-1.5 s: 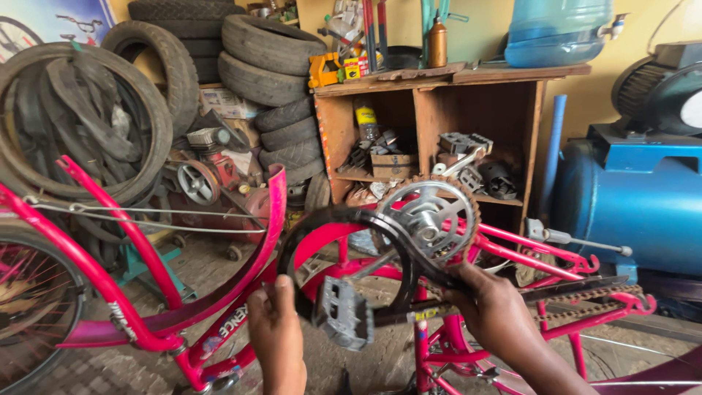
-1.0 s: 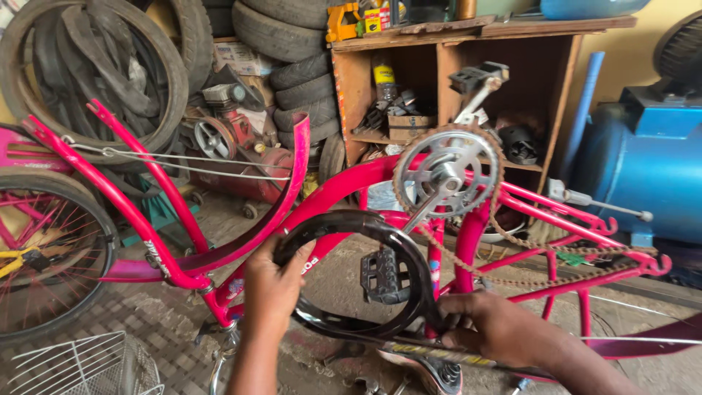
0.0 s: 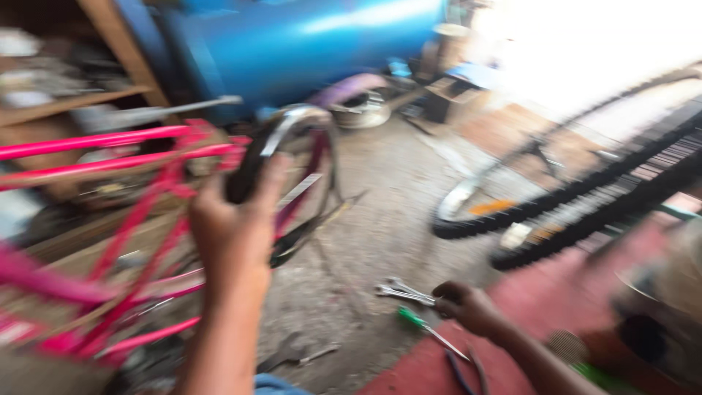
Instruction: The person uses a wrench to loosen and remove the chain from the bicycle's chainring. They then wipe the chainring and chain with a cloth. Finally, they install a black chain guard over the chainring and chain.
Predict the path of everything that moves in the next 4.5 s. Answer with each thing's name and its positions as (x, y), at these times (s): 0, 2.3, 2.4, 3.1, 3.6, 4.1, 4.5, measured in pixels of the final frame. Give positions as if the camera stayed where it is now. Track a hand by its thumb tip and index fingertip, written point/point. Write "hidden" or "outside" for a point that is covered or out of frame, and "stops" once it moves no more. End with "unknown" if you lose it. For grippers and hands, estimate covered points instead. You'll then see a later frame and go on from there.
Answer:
black chain guard: (291, 187) hidden (294, 208) (267, 196) (287, 140) (245, 105) (264, 48)
dark cleaning cloth: hidden outside outside (423, 290) (218, 194) (178, 187) (194, 157)
right hand: (437, 303)/(435, 296) outside outside (466, 224)/(463, 202) (237, 122)/(189, 118) (150, 208)/(118, 169) (210, 80)/(196, 74)

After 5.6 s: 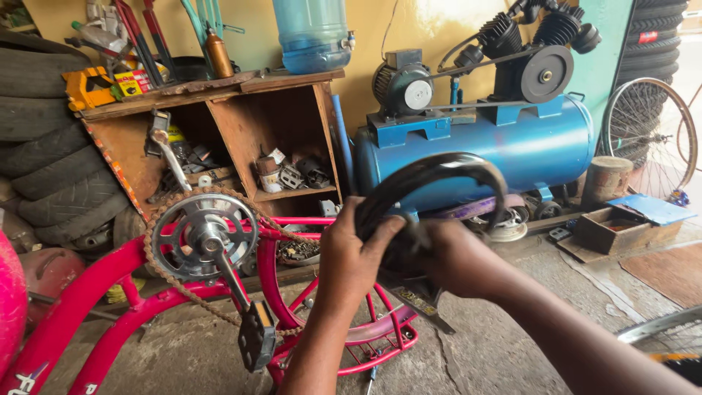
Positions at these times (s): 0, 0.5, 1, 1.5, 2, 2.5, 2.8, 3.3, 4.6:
black chain guard: (433, 214) (413, 219) (386, 207) (360, 221) (365, 219) (396, 221) (387, 235) (399, 202) (333, 193)
dark cleaning cloth: (411, 252) (476, 225) (432, 228) (415, 242) (415, 211) (341, 227) (437, 189) (342, 275) (360, 276)
left hand: (397, 217)/(378, 211) (381, 225)/(373, 228) (383, 235)/(374, 229) (366, 233)/(352, 227) (359, 321)/(358, 270) (358, 324)/(362, 278) (353, 328)/(356, 287) (357, 330)/(362, 291) (323, 296)/(288, 254)
right hand: (416, 259)/(412, 245) (474, 205)/(474, 182) (421, 162)/(418, 145) (377, 172)/(379, 162) (403, 111)/(412, 140) (322, 247)/(328, 222) (394, 121)/(426, 141) (347, 307)/(317, 270) (350, 238)/(347, 233)

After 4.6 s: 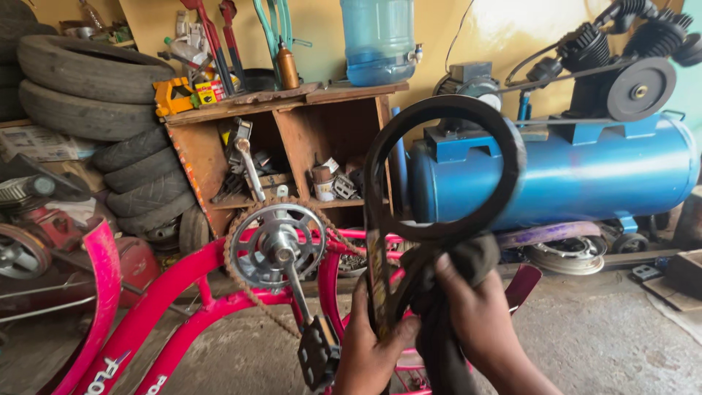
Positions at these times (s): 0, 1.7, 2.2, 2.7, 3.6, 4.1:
black chain guard: (428, 214) hidden hidden (437, 206) (433, 209) (377, 218)
dark cleaning cloth: (450, 302) (429, 245) (443, 226) (461, 224) (433, 237) (387, 270)
right hand: (441, 262)/(436, 255) (436, 214)/(433, 199) (396, 197)/(386, 157) (443, 182)/(440, 149) (439, 200)/(451, 189) (389, 316)/(379, 294)

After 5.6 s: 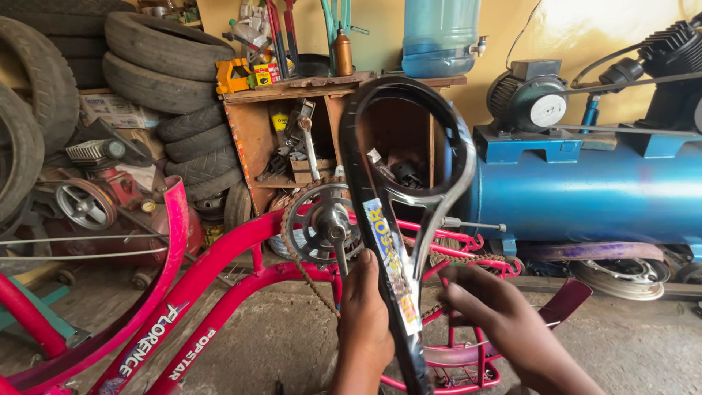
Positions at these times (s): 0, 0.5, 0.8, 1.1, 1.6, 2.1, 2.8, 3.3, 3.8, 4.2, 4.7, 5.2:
black chain guard: (400, 208) (498, 227) (504, 225) (506, 230) (507, 229) (507, 230) (391, 237) (365, 236) (393, 230) stops
left hand: (363, 254)/(390, 252) (433, 306)/(419, 266) (423, 304)/(417, 262) (419, 303)/(417, 262) (419, 302)/(414, 266) (421, 300)/(416, 270) (392, 275)/(383, 261) (386, 271)/(374, 259) (411, 283)/(403, 266) (411, 279)/(402, 261) (408, 278)/(401, 264) (390, 266)/(383, 255)
right hand: (455, 292)/(445, 283) (461, 271)/(459, 262) (465, 276)/(457, 265) (465, 277)/(454, 267) (465, 279)/(454, 266) (464, 283)/(453, 272) (456, 283)/(451, 264) (447, 289)/(462, 272) (436, 299)/(450, 286) (435, 289)/(452, 279) (430, 281)/(453, 268) (449, 284)/(434, 268)

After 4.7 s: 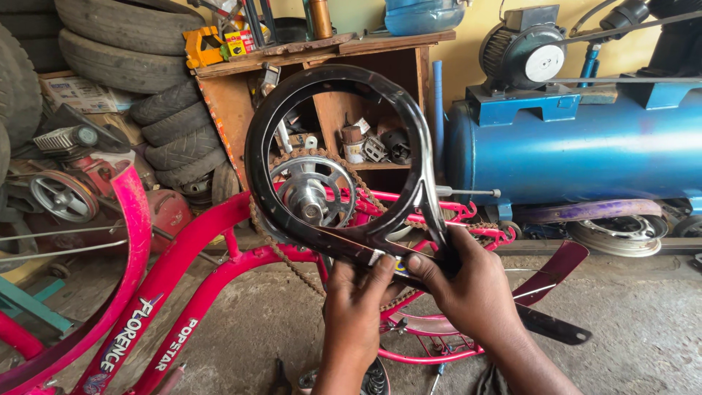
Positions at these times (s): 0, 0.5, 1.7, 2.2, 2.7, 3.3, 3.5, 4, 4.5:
black chain guard: (373, 203) (369, 206) (399, 260) (398, 319) (394, 301) (389, 281) (382, 270) (346, 264) (323, 270)
left hand: (386, 259)/(380, 243) (366, 248)/(360, 235) (251, 269)/(281, 273) (243, 268)/(276, 274) (304, 294)/(296, 284) (293, 276)/(283, 310) (299, 280)/(278, 296) (287, 291)/(277, 304) (251, 291)/(258, 290)
right hand: (411, 261)/(437, 245) (432, 263)/(417, 246) (480, 283)/(468, 276) (468, 306)/(457, 291) (459, 294)/(449, 284) (450, 274)/(442, 263) (441, 265)/(433, 256) (407, 276)/(407, 269) (385, 301)/(382, 293)

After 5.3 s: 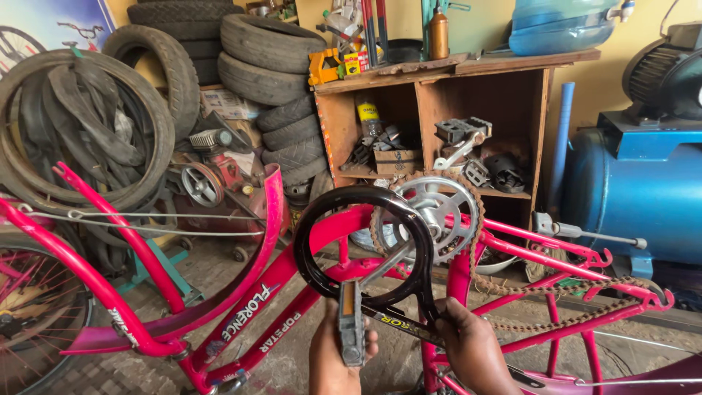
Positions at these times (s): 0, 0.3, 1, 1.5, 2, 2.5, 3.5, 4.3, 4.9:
black chain guard: (389, 274) (389, 260) (409, 246) (439, 243) (433, 238) (426, 244) (417, 240) (422, 237) (435, 241)
left hand: (327, 305)/(354, 307) (318, 303)/(341, 297) (309, 290)/(327, 279) (306, 282)/(321, 264) (382, 271)/(373, 258) (381, 258)/(365, 244) (387, 263)/(370, 251) (403, 261)/(388, 254) (416, 267)/(408, 255)
right hand: (438, 322)/(433, 311) (459, 298)/(455, 288) (490, 248)/(484, 235) (509, 260)/(505, 249) (497, 289)/(493, 278) (457, 320)/(456, 308) (465, 348)/(461, 330) (476, 345)/(477, 337) (537, 316)/(537, 309)

